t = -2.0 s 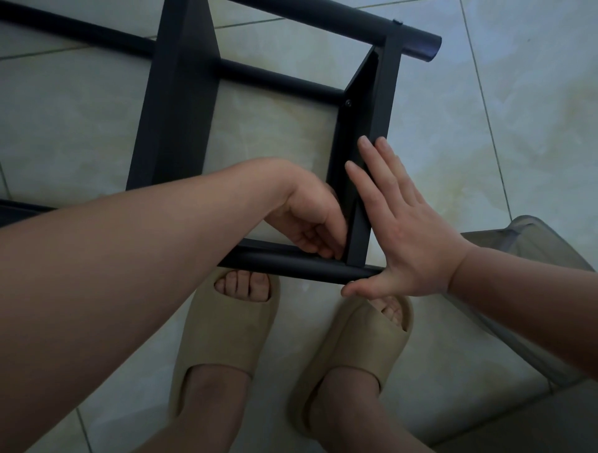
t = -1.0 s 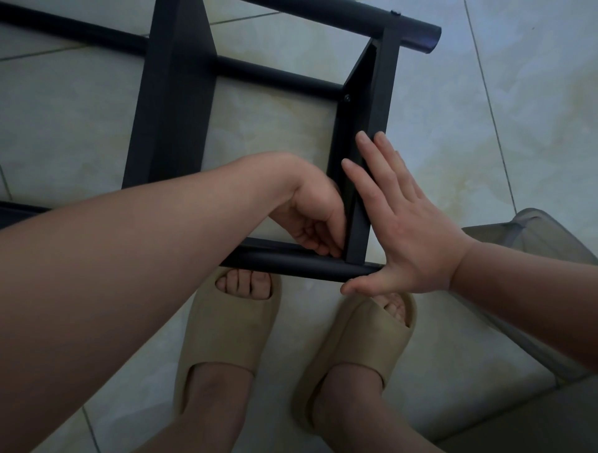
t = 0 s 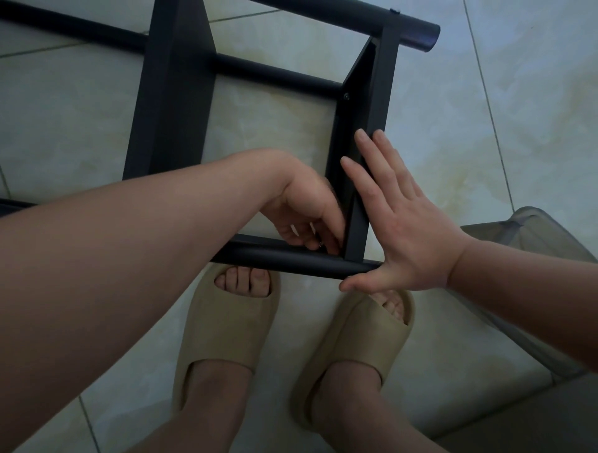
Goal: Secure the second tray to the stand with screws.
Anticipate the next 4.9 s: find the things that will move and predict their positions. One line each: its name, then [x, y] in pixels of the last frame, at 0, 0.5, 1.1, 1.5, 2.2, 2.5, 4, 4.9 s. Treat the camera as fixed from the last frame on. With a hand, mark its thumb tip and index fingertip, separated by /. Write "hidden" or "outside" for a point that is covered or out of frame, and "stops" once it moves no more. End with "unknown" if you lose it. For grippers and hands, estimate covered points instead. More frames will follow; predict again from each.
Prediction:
right hand: [331, 274]/[347, 155] [330, 273]/[345, 155] [331, 274]/[347, 155] [330, 274]/[348, 154] [335, 279]/[352, 152] [336, 280]/[358, 149] [335, 284]/[356, 153] [334, 286]/[355, 153]

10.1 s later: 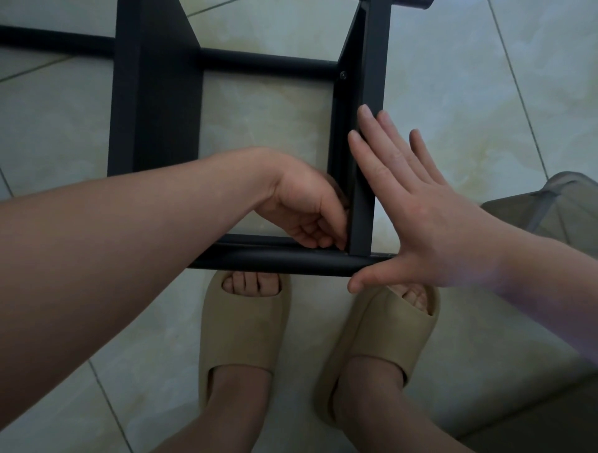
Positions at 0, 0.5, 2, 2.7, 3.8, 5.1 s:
left hand: [340, 243]/[350, 243] [340, 247]/[347, 250] [324, 232]/[311, 247] [278, 232]/[261, 219] [527, 256]/[484, 249] unknown
right hand: [339, 282]/[350, 135] [339, 282]/[352, 134] [341, 281]/[352, 134] [345, 245]/[337, 126] [518, 284]/[504, 258] unknown

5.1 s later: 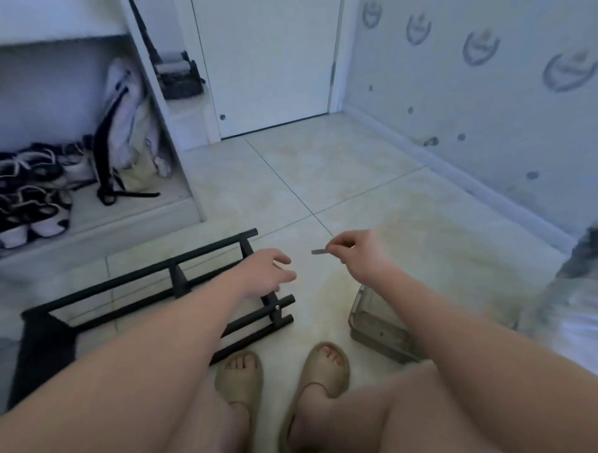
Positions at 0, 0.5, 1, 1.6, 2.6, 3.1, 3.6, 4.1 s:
small silver wrench: [322, 251] [246, 295] [231, 283] [242, 290] [267, 316] [270, 314] [270, 316] [268, 307]
left hand: [295, 275]/[292, 265] [241, 295]/[245, 293] [225, 271]/[227, 271] [240, 289]/[241, 287] [267, 315]/[266, 311] [271, 312]/[272, 313] [272, 310]/[272, 313] [271, 305]/[271, 306]
right hand: [329, 248]/[328, 252] [258, 298]/[259, 299] [239, 292]/[238, 288] [270, 306]/[249, 263] [272, 337]/[265, 285] stops

